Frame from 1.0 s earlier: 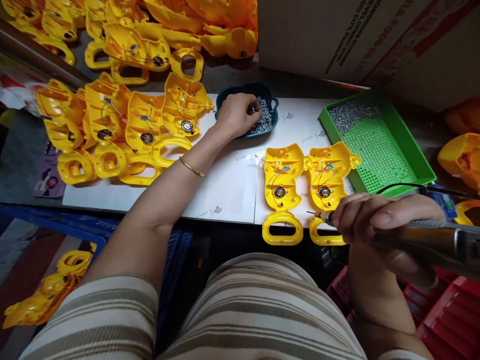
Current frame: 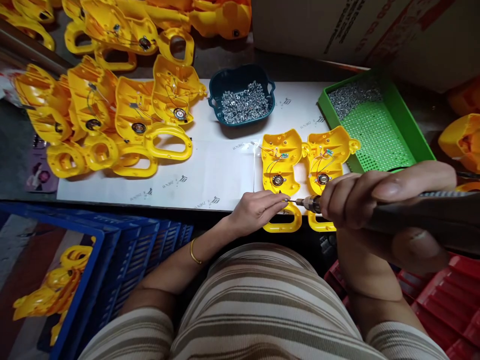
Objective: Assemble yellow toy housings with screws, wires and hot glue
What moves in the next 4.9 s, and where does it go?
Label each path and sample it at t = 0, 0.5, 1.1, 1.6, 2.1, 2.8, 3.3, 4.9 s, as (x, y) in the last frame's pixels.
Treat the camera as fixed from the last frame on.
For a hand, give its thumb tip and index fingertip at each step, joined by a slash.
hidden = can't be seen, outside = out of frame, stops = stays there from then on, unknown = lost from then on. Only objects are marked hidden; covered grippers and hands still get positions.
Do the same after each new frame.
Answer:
grey electric screwdriver: (409, 214) (402, 208) (395, 201) (376, 162) (366, 163) (391, 175) outside outside
blue hot glue gun: (441, 176) (441, 176) (441, 176) (441, 176) (441, 176) (441, 176) hidden (443, 247)
yellow toy housing with handle: (281, 176) (281, 176) (281, 176) (280, 175) (280, 175) (282, 177) (279, 170) (262, 152)
yellow toy housing with handle: (325, 172) (325, 172) (325, 172) (325, 172) (325, 172) (325, 172) (365, 171) (285, 197)
left hand: (286, 206)/(291, 202) (287, 205)/(291, 204) (282, 203)/(283, 185) (289, 199)/(265, 162) (284, 197)/(266, 162) (280, 196)/(272, 161) (314, 230)/(330, 207) (215, 195)/(240, 200)
right hand: (416, 242)/(392, 197) (380, 235)/(365, 199) (386, 226)/(364, 189) (303, 187)/(295, 161) (288, 184)/(285, 172) (309, 205)/(294, 180) outside (412, 246)/(409, 241)

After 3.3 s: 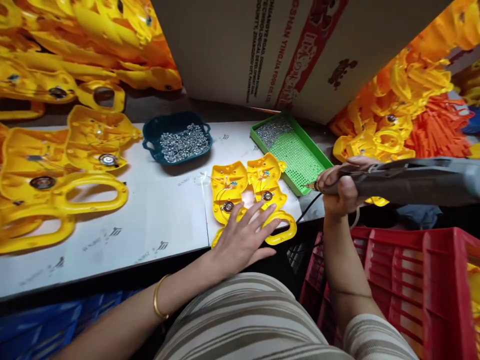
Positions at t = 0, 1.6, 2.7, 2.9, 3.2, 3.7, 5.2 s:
grey electric screwdriver: (394, 181) (355, 178) stops
blue hot glue gun: hidden (355, 228) (303, 229) (303, 230) (305, 231) (305, 230) (311, 215)
yellow toy housing with handle: (228, 198) (210, 185) (221, 184) stops
yellow toy housing with handle: (268, 192) (225, 222) (230, 222) (230, 223) (229, 224) (227, 225) (224, 222)
left hand: (269, 247)/(276, 221) (162, 241)/(191, 238) (265, 230)/(258, 191) (266, 230)/(259, 191) (266, 230)/(260, 191) (267, 229)/(260, 191) (263, 233)/(256, 189)
right hand: (342, 176)/(345, 166) (342, 235)/(340, 231) (296, 249)/(287, 243) (297, 249)/(288, 243) (298, 250)/(292, 250) (298, 248)/(295, 254) (303, 237)/(292, 236)

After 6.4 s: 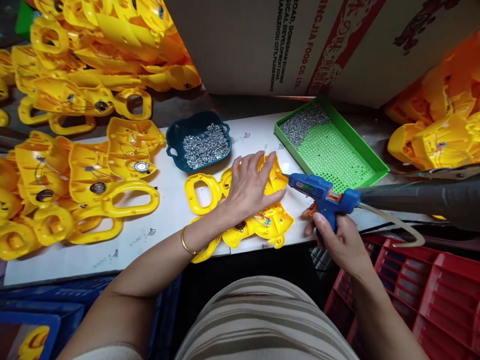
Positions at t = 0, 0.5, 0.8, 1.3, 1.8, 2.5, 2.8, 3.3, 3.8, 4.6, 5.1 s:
blue hot glue gun: (324, 195) (324, 194) (325, 194) (324, 195) (422, 300) (428, 226) (423, 225) (406, 219) stops
yellow toy housing with handle: (243, 226) (243, 226) (243, 226) (243, 226) (243, 226) (243, 226) (243, 226) (243, 230) (241, 231) (242, 236) (242, 236)
left hand: (283, 192)/(274, 156) (283, 192)/(275, 156) (283, 191)/(275, 156) (282, 191)/(275, 156) (280, 187)/(270, 153) (261, 203)/(253, 163) (247, 221)/(242, 187) (248, 241)/(232, 208) (247, 244)/(231, 215) (267, 229)/(271, 218) (282, 229)/(282, 225)
right hand: (313, 215)/(308, 225) (312, 214)/(314, 226) (314, 213)/(311, 218) (314, 215)/(312, 225) (373, 290)/(348, 258) (420, 223)/(398, 220) (397, 230)/(393, 228) (408, 265)/(395, 249) (235, 217)/(239, 213) (294, 222)/(294, 220) (285, 225)/(288, 227)

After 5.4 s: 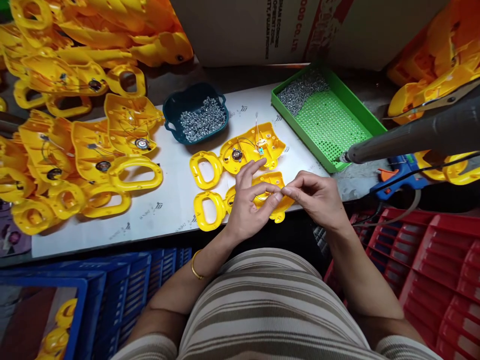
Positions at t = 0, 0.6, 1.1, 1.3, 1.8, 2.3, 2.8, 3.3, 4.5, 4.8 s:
yellow toy housing with handle: (245, 200) (245, 201) (245, 202) (245, 200) (244, 211) (242, 222) (236, 217) (230, 203) stops
left hand: (279, 194)/(279, 193) (277, 195)/(278, 200) (279, 195)/(278, 200) (279, 196)/(279, 201) (278, 207)/(281, 210) (278, 218)/(279, 201) (273, 202)/(272, 190) (233, 181)/(236, 174) (261, 131)/(263, 128) (264, 133)/(264, 135)
right hand: (280, 190)/(284, 195) (294, 197)/(286, 187) (291, 201)/(282, 188) (291, 201)/(282, 188) (284, 205)/(278, 197) (279, 215)/(273, 204) (269, 199)/(264, 191) (289, 148)/(282, 148) (266, 118)/(266, 116) (267, 122)/(265, 120)

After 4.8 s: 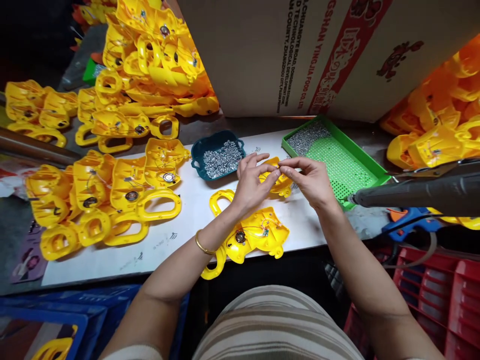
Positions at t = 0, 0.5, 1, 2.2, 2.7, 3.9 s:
yellow toy housing with handle: (253, 186) (253, 193) (249, 196) (247, 196) (252, 192) (244, 205)
left hand: (278, 173)/(277, 175) (279, 183)/(277, 185) (277, 181)/(274, 185) (273, 182)/(274, 187) (282, 177)/(276, 169) (222, 232)/(230, 213)
right hand: (282, 167)/(280, 164) (292, 184)/(286, 175) (286, 191)/(282, 182) (273, 178)/(271, 185) (279, 173)/(272, 174) (274, 182)/(266, 178)

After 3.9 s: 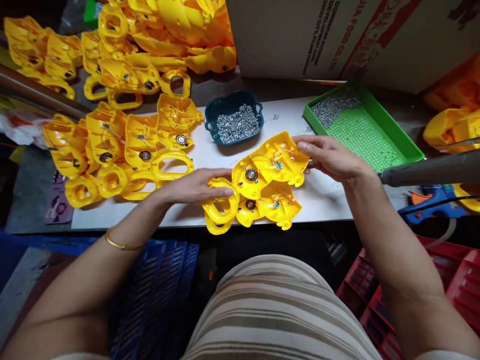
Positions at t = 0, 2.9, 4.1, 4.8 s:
yellow toy housing with handle: (175, 135) (175, 135) (175, 135) (189, 159)
yellow toy housing with handle: (143, 150) hidden (135, 159) (145, 168)

